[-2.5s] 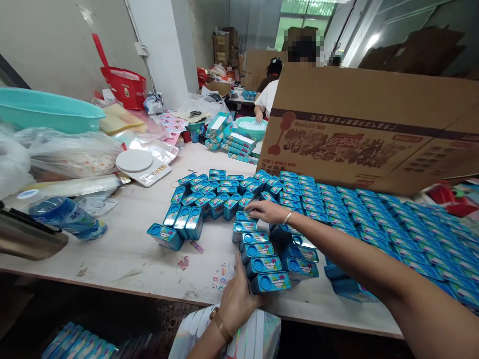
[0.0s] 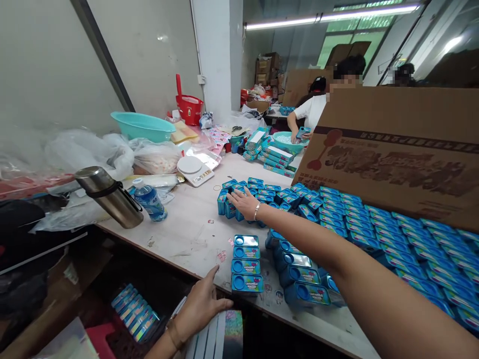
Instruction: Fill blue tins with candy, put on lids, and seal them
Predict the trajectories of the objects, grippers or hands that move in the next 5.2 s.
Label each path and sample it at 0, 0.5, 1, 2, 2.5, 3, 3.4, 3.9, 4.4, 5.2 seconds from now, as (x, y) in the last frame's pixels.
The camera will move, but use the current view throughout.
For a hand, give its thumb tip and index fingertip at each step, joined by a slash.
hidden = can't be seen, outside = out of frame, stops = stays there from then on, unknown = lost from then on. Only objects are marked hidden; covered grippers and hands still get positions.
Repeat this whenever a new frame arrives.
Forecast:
holographic sticker sheet: (217, 334) (199, 309) (194, 297) outside outside outside outside outside outside outside
blue candy tin: (231, 208) (238, 226) (238, 227) (246, 229) stops
blue candy tin: (240, 212) (254, 220) (248, 218) stops
holographic seal sticker: hidden hidden hidden hidden hidden hidden hidden hidden outside (301, 296)
left hand: (228, 301)/(218, 266) (219, 260)/(213, 238) (232, 233)/(235, 221) (201, 343)/(207, 317) outside outside outside outside (299, 332)/(307, 340) (302, 346)/(282, 303)
right hand: (243, 213)/(226, 196) (245, 215)/(231, 224) (234, 217)/(242, 206) outside outside outside outside outside (432, 356)/outside (312, 295)/(316, 296)

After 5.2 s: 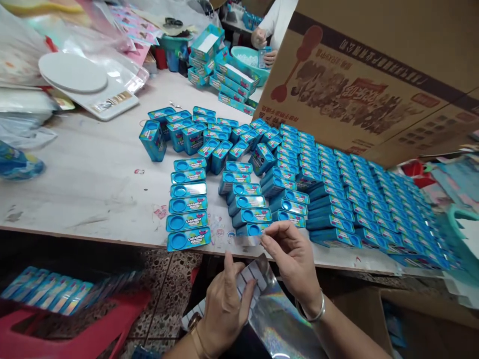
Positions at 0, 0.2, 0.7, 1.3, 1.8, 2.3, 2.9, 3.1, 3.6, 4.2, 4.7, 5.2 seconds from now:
holographic sticker sheet: (266, 314) (269, 304) (272, 299) (276, 311) outside outside (274, 330) (269, 320) (259, 287) (269, 294) (277, 321) (318, 328)
holographic seal sticker: (251, 240) (247, 236) (255, 232) (255, 232) (258, 230) stops
holographic seal sticker: hidden hidden hidden hidden hidden hidden (297, 274) (252, 225) (250, 217) (251, 217) (255, 213) (258, 216)
left hand: (248, 279)/(229, 253) (252, 267)/(232, 241) (255, 257)/(243, 228) (254, 257)/(242, 228) (283, 292)/(284, 272) (323, 308)/(329, 291) (239, 261)/(244, 242) (235, 266)/(215, 239) (244, 247)/(237, 213) (245, 248)/(240, 214) (244, 254)/(232, 220) (277, 295)/(255, 245)
right hand: (263, 237)/(266, 236) (262, 232)/(265, 232) (267, 229)/(266, 231) (267, 228)/(261, 220) (310, 288)/(292, 278) (352, 315)/(333, 308) (322, 260)/(320, 274) (274, 219)/(277, 217) (260, 211)/(261, 211) (260, 211)/(256, 204) (277, 214)/(267, 207) (376, 335)/(367, 340)

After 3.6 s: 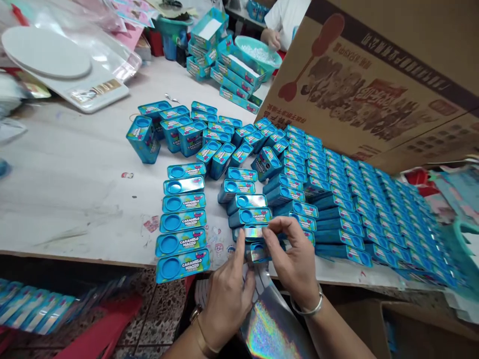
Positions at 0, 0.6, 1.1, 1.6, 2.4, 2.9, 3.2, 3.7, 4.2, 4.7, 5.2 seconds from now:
holographic sticker sheet: (266, 324) (276, 329) outside outside outside outside outside outside outside (349, 350) (329, 350)
left hand: (246, 268)/(240, 229) (248, 267)/(243, 229) (246, 277)/(233, 236) (294, 355)/(265, 283) outside/(302, 350) outside/(294, 321) outside/(301, 343) unknown
right hand: (267, 230)/(268, 229) (266, 228)/(262, 220) (287, 234)/(275, 225) outside outside/(449, 348) outside/(420, 335) outside unknown

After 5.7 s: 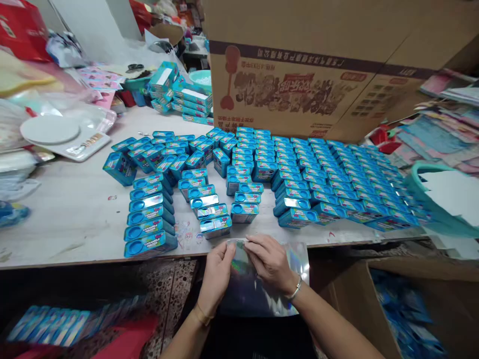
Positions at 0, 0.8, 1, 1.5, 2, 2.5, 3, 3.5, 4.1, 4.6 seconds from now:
holographic sticker sheet: (258, 284) (260, 292) (258, 291) (259, 294) (259, 296) (262, 299) (262, 285) (257, 301) (254, 303) (251, 303)
holographic seal sticker: hidden hidden hidden hidden hidden hidden (244, 292) (235, 240) (235, 252) (216, 254)
left hand: (237, 243)/(241, 251) (236, 247)/(239, 258) (237, 248)/(239, 260) (242, 250)/(244, 264) (239, 249)/(241, 264) (240, 251)/(245, 256) (237, 249)/(239, 261) (236, 254)/(242, 264) (234, 252)/(240, 262) (221, 249)/(229, 257)
right hand: (251, 251)/(243, 246) (253, 255)/(242, 247) (253, 255)/(245, 252) (248, 255)/(240, 245) (247, 254)/(238, 242) (247, 260)/(236, 253) (260, 292)/(247, 292) (252, 266)/(236, 248) (256, 274)/(235, 261) (242, 278)/(220, 261)

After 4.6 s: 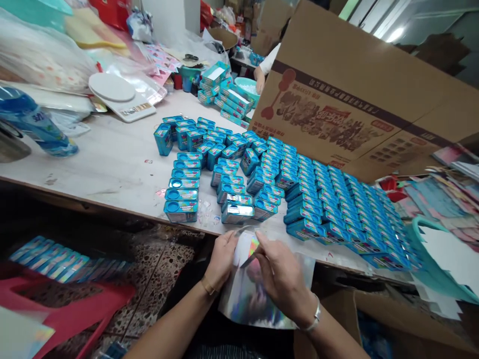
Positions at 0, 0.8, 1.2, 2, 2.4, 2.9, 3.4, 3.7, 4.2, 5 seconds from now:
holographic sticker sheet: (258, 284) (149, 257) (151, 252) (154, 262) (148, 260) (148, 257) (165, 263) (125, 256) (125, 250) (147, 253)
holographic seal sticker: (249, 229) (182, 167) (175, 169) (170, 173) (180, 170) (194, 175) (188, 175) (164, 176) (152, 193) (172, 194)
holographic seal sticker: (251, 249) (159, 194) (143, 205) (152, 220) (159, 210) (168, 206) (173, 208) stops
left hand: (241, 232)/(243, 242) (152, 235)/(115, 215) (161, 231)/(123, 210) (137, 226)/(157, 211) (151, 212)/(155, 226) (158, 202)/(150, 219) (163, 208)/(164, 213) (114, 187)/(153, 183) (123, 178)/(160, 191) (162, 189)/(159, 204)
right hand: (264, 256)/(260, 233) (166, 202)/(179, 173) (160, 201)/(171, 171) (160, 206)/(170, 179) (169, 201)/(180, 177) (186, 203)/(193, 180) (187, 201)/(187, 177) (175, 190)/(172, 182) (164, 187)/(164, 191) (184, 188)/(184, 194)

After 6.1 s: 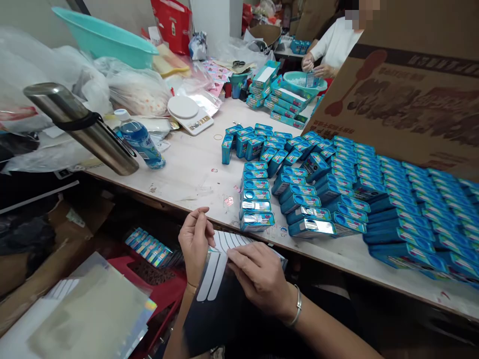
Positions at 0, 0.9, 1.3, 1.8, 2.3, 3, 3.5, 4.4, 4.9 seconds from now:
holographic sticker sheet: (225, 294) (237, 260) (223, 228) (227, 239) (251, 268) (236, 312) (233, 293) (155, 227) (210, 235)
holographic seal sticker: hidden (241, 189) (246, 191) (249, 193) (254, 195) stops
holographic seal sticker: hidden hidden hidden hidden hidden hidden hidden (252, 201) (247, 179)
left hand: (206, 211)/(209, 211) (223, 199)/(226, 195) (235, 187)/(233, 202) (242, 190)/(239, 204) (217, 194)/(218, 198) (164, 207)/(183, 208) (159, 209)/(178, 207) (195, 191)/(191, 192) (242, 175)/(235, 191)
right hand: (233, 266)/(221, 257) (252, 186)/(253, 194) (254, 187)/(255, 194) (259, 190)/(259, 197) (268, 205)/(263, 204) (233, 265)/(231, 261) (235, 253)/(229, 255) (268, 196)/(268, 201) (258, 176)/(259, 177)

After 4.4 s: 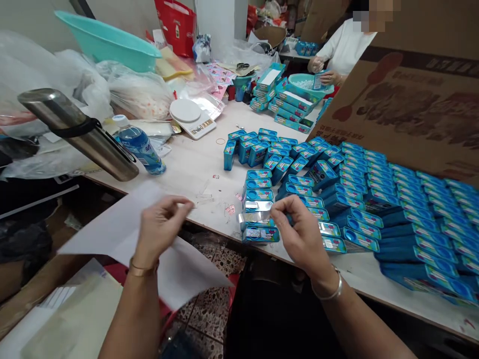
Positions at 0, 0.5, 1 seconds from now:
holographic sticker sheet: (150, 244) (209, 253) (207, 252)
holographic seal sticker: (255, 216) (250, 191) (251, 193)
left hand: (194, 204)/(190, 204) (244, 187)/(237, 203) (246, 190)/(240, 202)
right hand: (273, 213)/(273, 218) (262, 188)/(263, 188) (263, 191)/(259, 189)

